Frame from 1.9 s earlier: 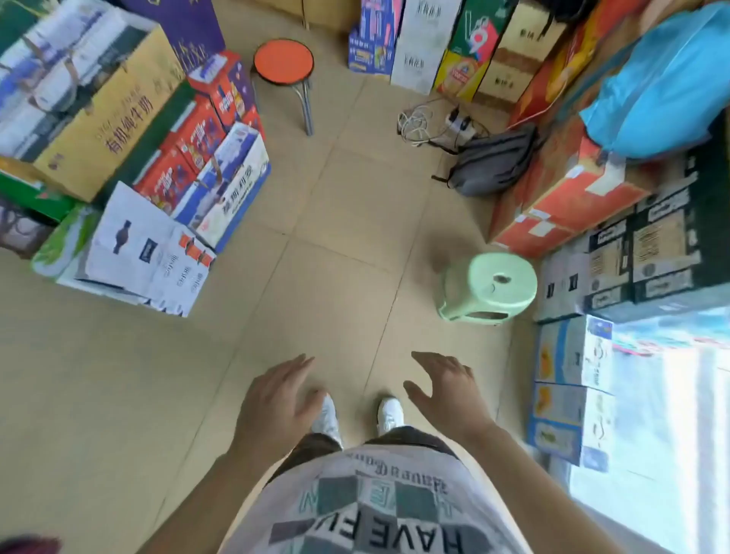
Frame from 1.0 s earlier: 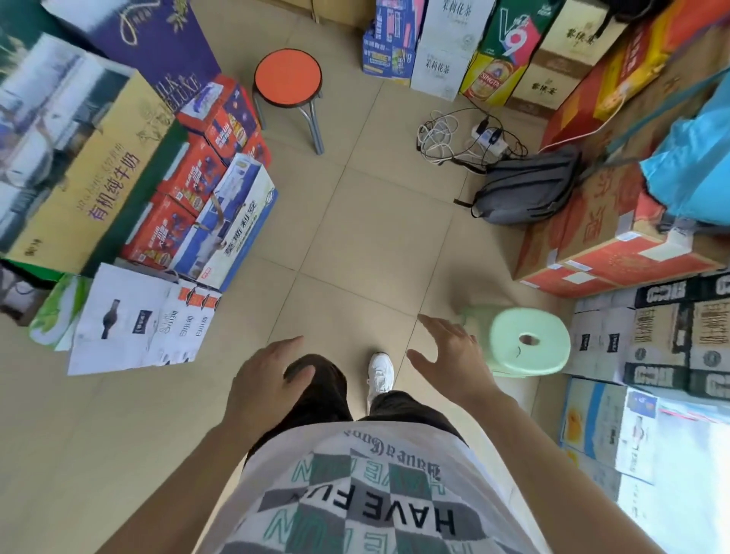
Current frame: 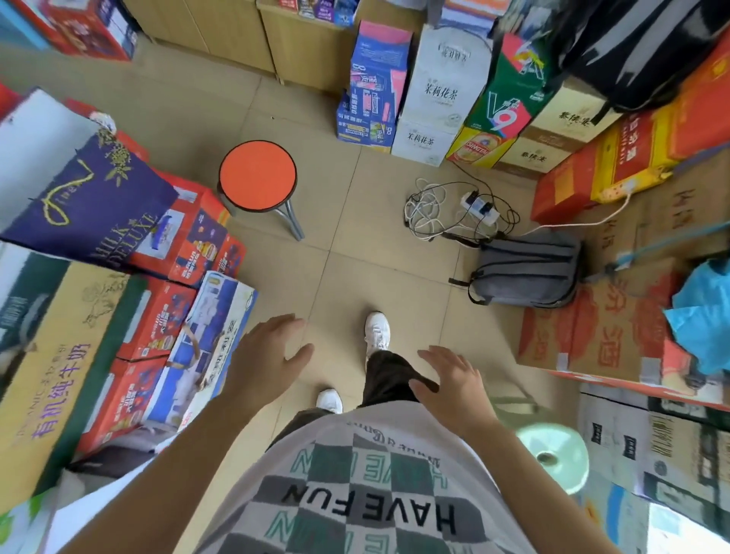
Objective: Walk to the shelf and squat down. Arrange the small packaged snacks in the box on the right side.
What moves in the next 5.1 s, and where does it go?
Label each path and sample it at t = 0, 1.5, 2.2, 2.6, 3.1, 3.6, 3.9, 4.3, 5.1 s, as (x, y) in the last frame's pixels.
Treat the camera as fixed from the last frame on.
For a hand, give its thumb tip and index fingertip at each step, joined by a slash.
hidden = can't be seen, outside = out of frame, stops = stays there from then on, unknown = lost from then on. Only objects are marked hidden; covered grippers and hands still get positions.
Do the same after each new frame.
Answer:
left hand: (310, 346)/(300, 327) outside outside outside outside outside outside outside outside
right hand: (414, 382)/(420, 353) outside outside outside outside outside outside outside outside

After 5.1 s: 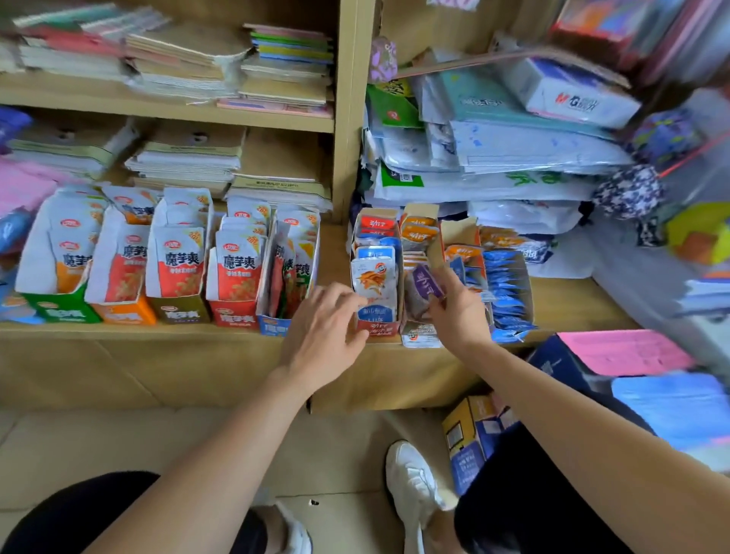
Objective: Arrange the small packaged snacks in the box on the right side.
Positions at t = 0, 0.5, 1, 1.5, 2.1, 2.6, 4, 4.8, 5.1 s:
purple and white snack packet: (422, 289) (459, 258) (425, 321) (440, 289) (433, 274) (470, 259) (580, 257) (573, 248) (531, 257)
purple and white snack packet: (431, 308) (431, 308) (422, 296) (434, 314) (424, 307) (492, 283) (582, 282) (581, 277) (543, 286)
blue and white snack packet: (464, 280) (464, 280) (464, 280) hidden hidden hidden (496, 230) (514, 274) hidden
left hand: (365, 329)/(362, 301) (378, 315)/(379, 315) (413, 298)/(405, 296) (428, 298)/(419, 262) (422, 280)/(425, 271) (452, 280)/(449, 266) (475, 228)/(467, 224) (490, 288)/(499, 261) (470, 284)/(475, 275)
right hand: (436, 295)/(430, 268) (485, 265)/(481, 257) (446, 327)/(442, 320) (472, 284)/(468, 287) (464, 280)/(457, 287) (503, 273)/(502, 268) (602, 266)/(605, 265) (600, 263)/(602, 261) (559, 269)/(561, 263)

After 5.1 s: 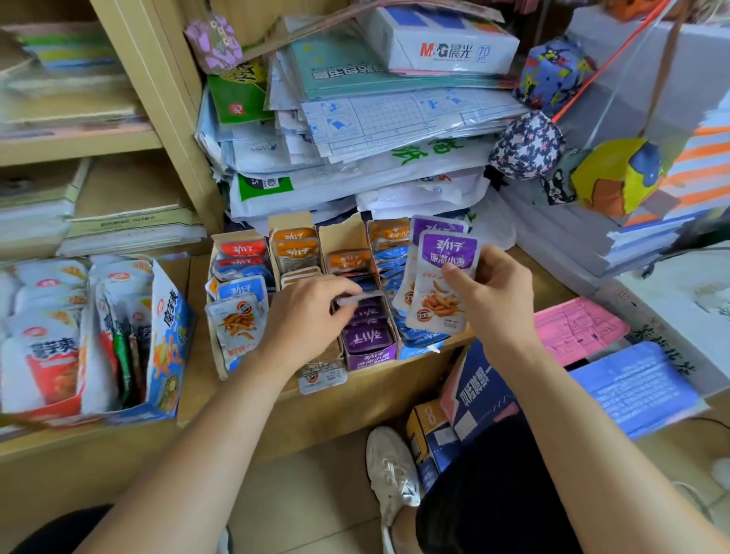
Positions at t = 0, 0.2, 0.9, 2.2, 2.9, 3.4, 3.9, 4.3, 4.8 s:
purple and white snack packet: (420, 251) (412, 255) (367, 223) (424, 247) (420, 244) (371, 295) (368, 326) (378, 309) (370, 303)
purple and white snack packet: (440, 283) (435, 286) (375, 258) (406, 279) (405, 274) (383, 305) (379, 333) (384, 315) (376, 307)
blue and white snack packet: (357, 298) (348, 271) (316, 235) (344, 250) (351, 238) (348, 230) (343, 237) (347, 252) (355, 256)
left hand: (355, 301)/(360, 288) (333, 263)/(335, 254) (298, 232)/(300, 219) (357, 325)/(331, 239) (356, 321)/(340, 229) (348, 277)/(337, 216) (347, 286)/(330, 220) (342, 327)/(336, 236) (340, 316)/(336, 238)
right hand: (446, 264)/(448, 255) (438, 267)/(443, 256) (385, 244)/(391, 238) (421, 280)/(433, 273) (422, 277)/(425, 270) (406, 316)/(391, 289) (418, 331)/(391, 320) (404, 319)/(398, 319) (389, 315)/(388, 294)

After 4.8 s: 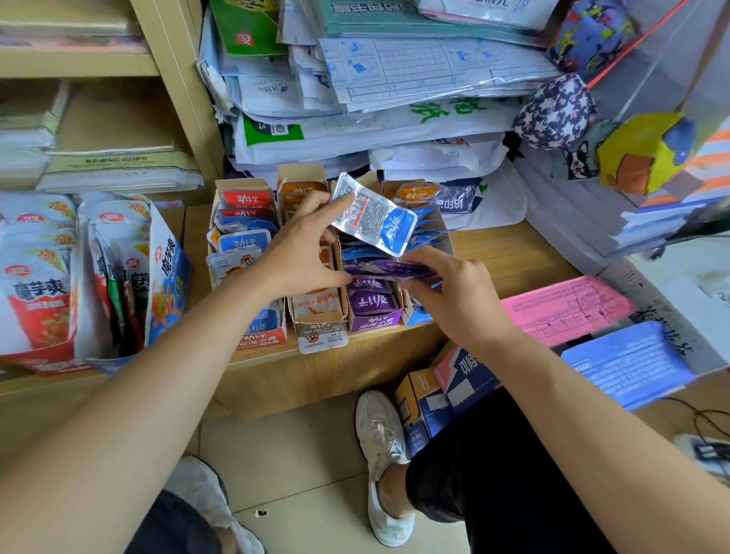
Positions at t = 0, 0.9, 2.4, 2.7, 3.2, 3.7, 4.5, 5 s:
purple and white snack packet: (382, 266) (366, 271) (364, 252) (364, 252) hidden hidden hidden hidden
purple and white snack packet: (388, 271) (370, 284) (365, 264) (365, 264) hidden hidden hidden hidden
blue and white snack packet: (373, 215) (350, 210) (445, 207) (415, 223) hidden hidden hidden hidden
blue and white snack packet: (359, 250) (359, 250) (359, 250) (364, 217) (368, 226) (386, 218) (466, 187) (441, 218)
left hand: (349, 278)/(350, 195) (323, 216)/(323, 189) (351, 215)/(349, 198) (346, 218)/(349, 203) (345, 229)/(347, 219) (362, 205)/(364, 205) (362, 234)/(366, 213) (406, 242)/(414, 222)
right hand: (403, 279)/(403, 258) (380, 287)/(380, 272) (468, 203)/(458, 202) (433, 226)/(426, 228) (375, 236)/(379, 212) (385, 217)/(386, 206) (484, 194)/(484, 181) (471, 228)/(466, 215)

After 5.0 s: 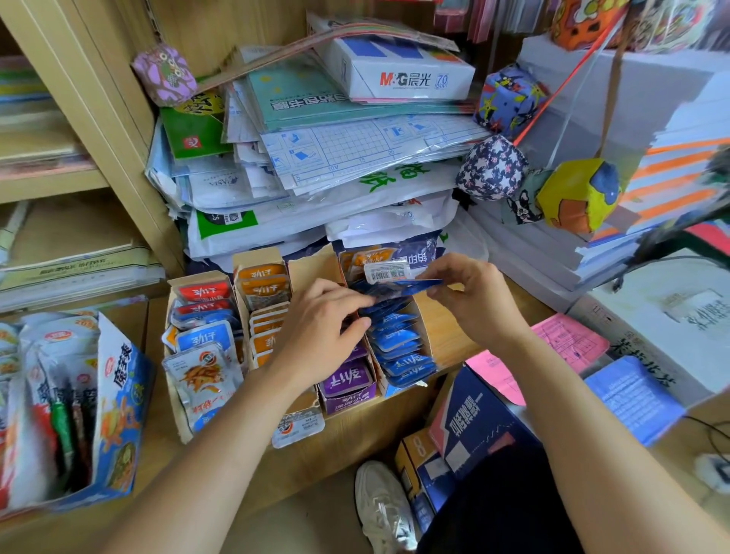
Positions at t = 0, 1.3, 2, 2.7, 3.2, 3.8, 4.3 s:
blue and white snack packet: (399, 283) (405, 270) (383, 280) (367, 277) stops
orange and white snack packet: hidden hidden hidden (323, 299) (300, 270) (272, 256) (218, 274)
orange and white snack packet: (371, 258) (371, 258) (371, 258) (371, 258) (363, 260) (366, 260) (362, 217)
left hand: (369, 313)/(374, 290) (376, 301)/(378, 293) (363, 317)/(374, 292) (322, 296)/(321, 283) (286, 261)/(289, 257) (250, 253)/(248, 249) (189, 265)/(192, 251)
right hand: (430, 289)/(423, 278) (425, 258)/(414, 266) (406, 267)/(399, 280) (391, 288)/(376, 257) (386, 257)/(374, 247) (388, 251)/(384, 251) (406, 202)/(400, 209)

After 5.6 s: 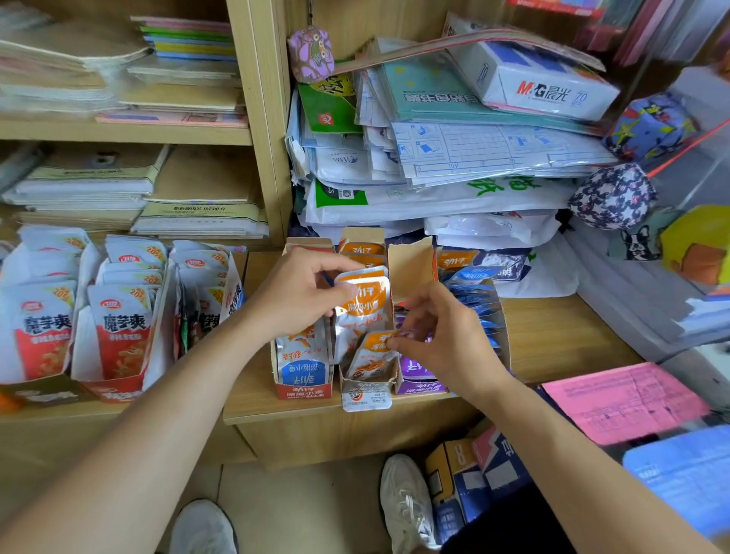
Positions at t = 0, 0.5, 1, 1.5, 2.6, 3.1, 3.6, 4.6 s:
orange and white snack packet: (362, 303) (377, 315) (368, 355) (376, 362) (383, 348) (370, 339) (374, 346) (378, 348)
orange and white snack packet: (374, 354) (374, 359) (384, 371) (386, 391) (376, 367) (380, 360) (378, 379) (378, 383)
left hand: (356, 284)/(368, 266) (382, 308)/(386, 294) (366, 310)/(371, 286) (384, 332)/(370, 309) (377, 313)/(369, 325) (350, 302)/(375, 309) (366, 298)/(360, 294) (365, 310)/(357, 285)
right hand: (389, 342)/(406, 311) (384, 352)/(401, 273) (397, 378)/(391, 359) (406, 399)/(390, 371) (391, 356)/(382, 329) (383, 377)/(367, 300) (387, 394)/(369, 356) (389, 414)/(389, 364)

